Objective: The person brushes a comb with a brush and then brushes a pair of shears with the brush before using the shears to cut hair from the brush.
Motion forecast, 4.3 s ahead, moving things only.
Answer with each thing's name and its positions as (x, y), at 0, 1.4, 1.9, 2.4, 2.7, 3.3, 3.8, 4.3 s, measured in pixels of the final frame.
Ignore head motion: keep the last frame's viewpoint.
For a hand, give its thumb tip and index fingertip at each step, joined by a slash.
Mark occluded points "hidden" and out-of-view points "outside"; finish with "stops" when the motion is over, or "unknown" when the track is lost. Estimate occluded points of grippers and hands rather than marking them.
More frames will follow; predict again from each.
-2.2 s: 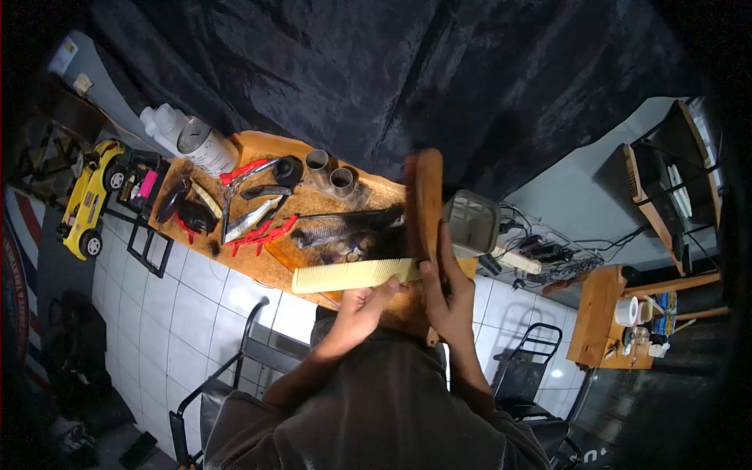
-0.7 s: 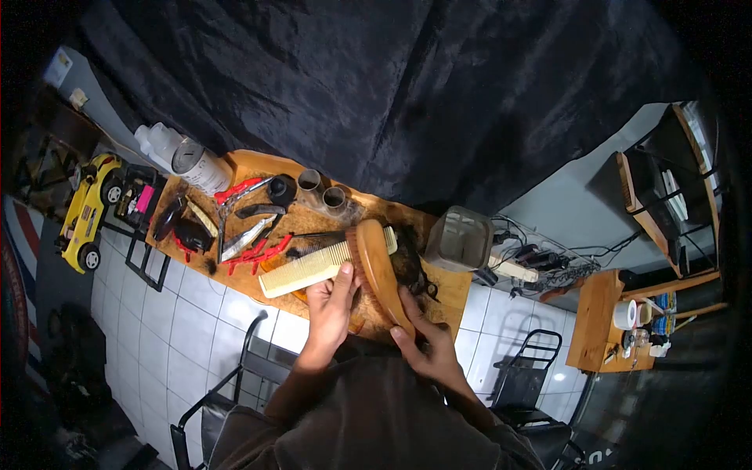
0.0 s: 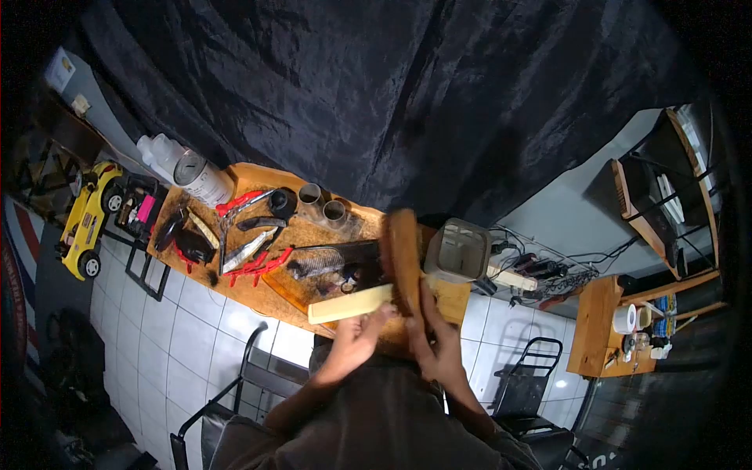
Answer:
cream plastic comb: (358, 302) (333, 271) (369, 293) (372, 303) (360, 275) (356, 270) (355, 274) (364, 294)
wooden bristle brush: (404, 271) (397, 266) (419, 257) (411, 259) (381, 281) (372, 284) (381, 272) (371, 261)
left hand: (384, 307)/(388, 302) (343, 276)/(354, 278) (375, 303)/(385, 297) (379, 309)/(387, 290) (351, 289)/(358, 279) (342, 289)/(357, 275) (343, 290)/(356, 277) (354, 308)/(362, 298)
right hand: (413, 321)/(426, 282) (407, 320)/(416, 281) (420, 302)/(436, 263) (416, 305)/(433, 269) (403, 328)/(411, 289) (396, 338)/(398, 296) (401, 328)/(408, 285) (390, 317)/(397, 271)

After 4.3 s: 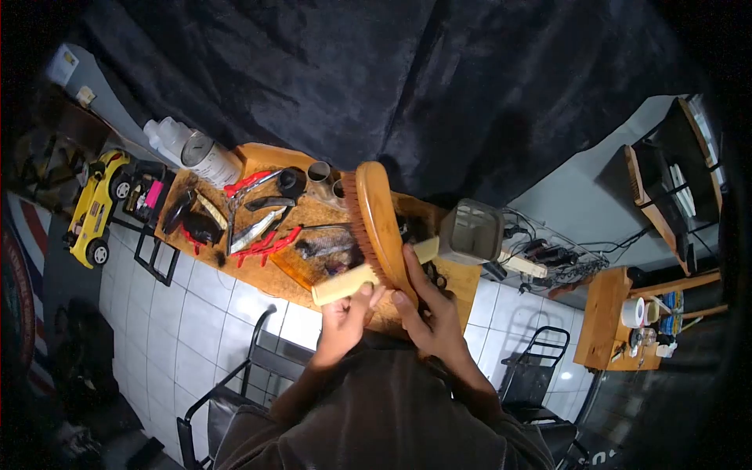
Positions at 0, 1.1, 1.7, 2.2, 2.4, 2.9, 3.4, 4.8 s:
cream plastic comb: (372, 273) (375, 272) (360, 263) (376, 269) (343, 247) (346, 248) (353, 256) (389, 283)
wooden bristle brush: (381, 237) (364, 229) (329, 251) (343, 241) (321, 285) (334, 259) (356, 239) (378, 235)
left hand: (363, 286)/(370, 277) (368, 289)/(372, 280) (357, 296)/(353, 281) (379, 299)/(374, 280) (350, 283)/(343, 264) (351, 280)/(353, 273) (351, 276)/(361, 277) (381, 304)/(384, 284)
right hand: (399, 295)/(407, 248) (388, 294)/(396, 241) (365, 316)/(360, 265) (372, 305)/(373, 255) (362, 336)/(349, 291) (367, 320)/(362, 272) (373, 300)/(376, 250) (392, 295)/(402, 249)

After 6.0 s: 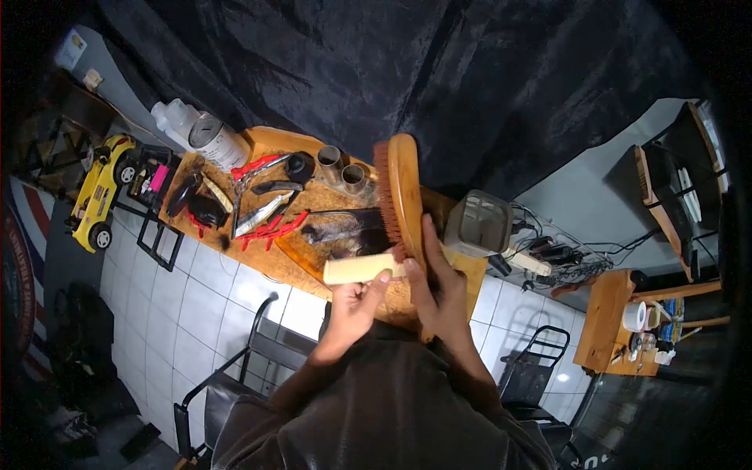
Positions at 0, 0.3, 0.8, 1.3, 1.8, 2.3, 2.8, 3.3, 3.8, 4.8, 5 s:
cream plastic comb: (372, 268) (343, 235) (334, 238) (323, 238) (328, 244) (355, 265) (373, 256) (361, 258) (329, 247) (355, 274) (363, 262)
wooden bristle brush: (404, 216) (364, 254) (372, 248) (381, 240) (403, 226) (443, 215) (343, 255) (368, 252) (427, 240) (408, 245) (393, 251)
left hand: (379, 274)/(387, 261) (334, 242)/(348, 249) (332, 241)/(343, 230) (329, 239)/(345, 227) (338, 248)/(350, 236) (368, 262)/(368, 246) (391, 284)/(376, 248) (367, 280)/(364, 256) (335, 256)/(334, 242) (376, 277)/(359, 247) (372, 286)/(356, 257)
right hand: (412, 267)/(424, 225) (383, 307)/(386, 264) (402, 297)/(405, 257) (403, 293)/(407, 251) (417, 280)/(427, 240) (442, 265)/(461, 230) (376, 311)/(379, 262) (396, 302)/(402, 262) (430, 284)/(450, 250) (420, 295)/(429, 257) (414, 308)/(420, 267)

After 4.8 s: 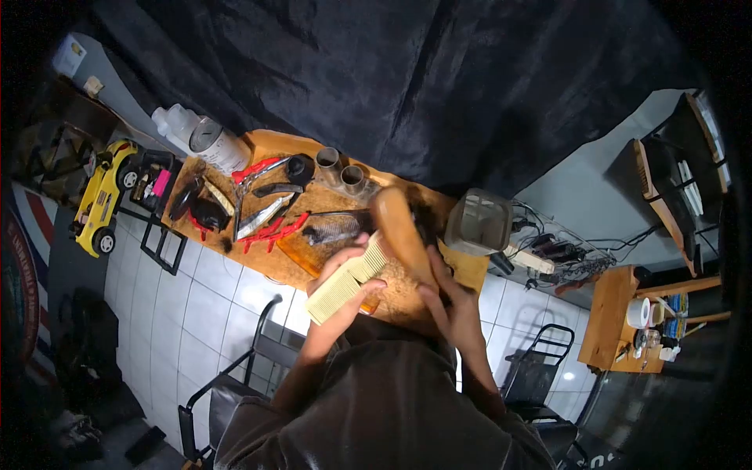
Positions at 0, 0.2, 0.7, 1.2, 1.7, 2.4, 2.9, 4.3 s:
cream plastic comb: (355, 274) (364, 263) (357, 255) (357, 256) (401, 246) (308, 245) (352, 270) (356, 239)
wooden bristle brush: (407, 244) (392, 251) (428, 228) (433, 228) (409, 212) (417, 235) (424, 224) (386, 243)
left hand: (376, 277)/(358, 247) (373, 285)/(356, 257) (364, 266)/(353, 236) (323, 261)/(341, 242) (347, 286)/(376, 251) (328, 247)/(331, 241) (377, 271)/(386, 268) (359, 251)/(372, 259)
right hand: (420, 294)/(428, 256) (414, 307)/(419, 266) (435, 269)/(449, 237) (439, 275)/(455, 239) (400, 283)/(401, 264) (421, 284)/(437, 244) (430, 268)/(443, 228) (404, 300)/(413, 254)

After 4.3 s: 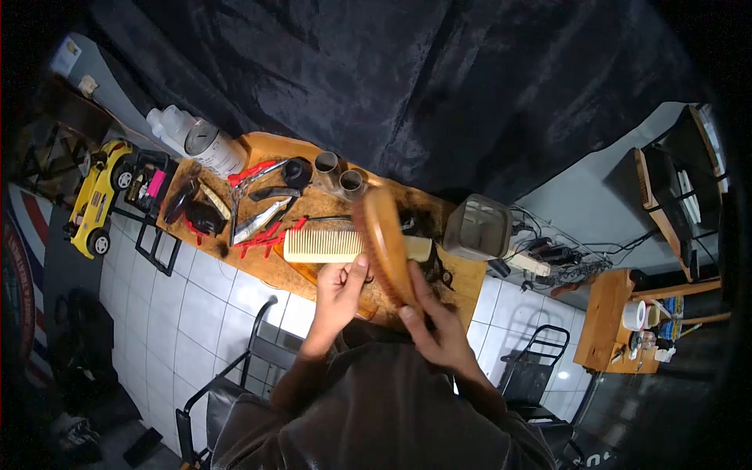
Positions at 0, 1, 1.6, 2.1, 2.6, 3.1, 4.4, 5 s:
cream plastic comb: (356, 247) (361, 252) (359, 249) (355, 250) (362, 263) (366, 267) (376, 278) (380, 285)
wooden bristle brush: (387, 251) (368, 249) (334, 274) (331, 280) (359, 257) (391, 237) (391, 242) (404, 239)
left hand: (359, 259)/(372, 266) (367, 275)/(368, 260) (376, 288)/(370, 258) (372, 281)/(366, 254) (369, 289)/(370, 277) (377, 280)/(381, 267) (381, 294)/(388, 281) (393, 293)/(390, 286)
right hand: (405, 309)/(414, 263) (394, 310)/(394, 262) (366, 330)/(358, 282) (367, 333)/(355, 288) (384, 317)/(385, 263) (403, 295)/(415, 244) (400, 299)/(412, 253) (407, 290)/(425, 245)

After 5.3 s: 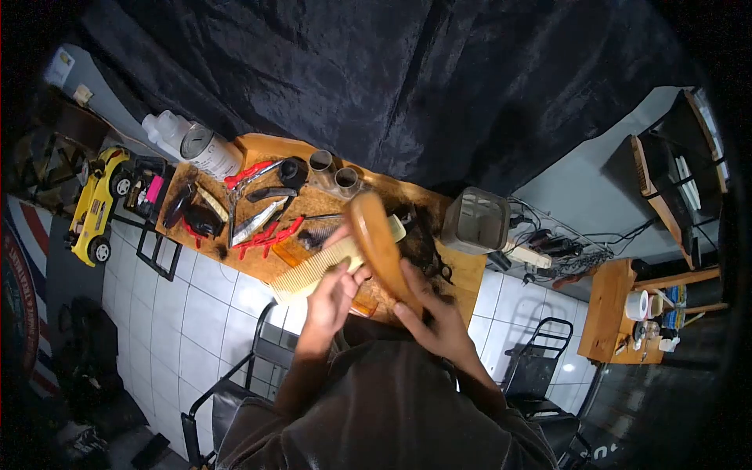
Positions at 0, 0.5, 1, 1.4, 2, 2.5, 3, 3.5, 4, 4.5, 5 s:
cream plastic comb: (337, 258) (351, 272) (356, 288) (324, 281) (322, 272) (378, 280) (466, 295) (458, 248) (501, 228) (487, 229) (482, 223)
wooden bristle brush: (381, 253) (395, 239) (410, 235) (390, 250) (394, 246) (474, 245) (548, 254) (569, 248) (559, 255) (535, 248) (528, 246)
left hand: (344, 262)/(349, 230) (358, 275)/(373, 265) (394, 293)/(399, 278) (359, 266)/(366, 244) (354, 268)/(370, 245) (412, 294)/(419, 276) (427, 292)/(415, 242) (462, 268)/(481, 237) (506, 249)/(513, 221) (490, 231)/(490, 209) (479, 229)/(475, 199)
right hand: (399, 310)/(405, 266) (406, 294)/(416, 249) (413, 286)/(429, 242) (403, 304)/(410, 261) (403, 300)/(415, 258) (437, 300)/(463, 264) (504, 304)/(534, 274) (532, 292)/(558, 264) (533, 287)/(559, 266) (512, 287)/(534, 260) (507, 286)/(528, 258)

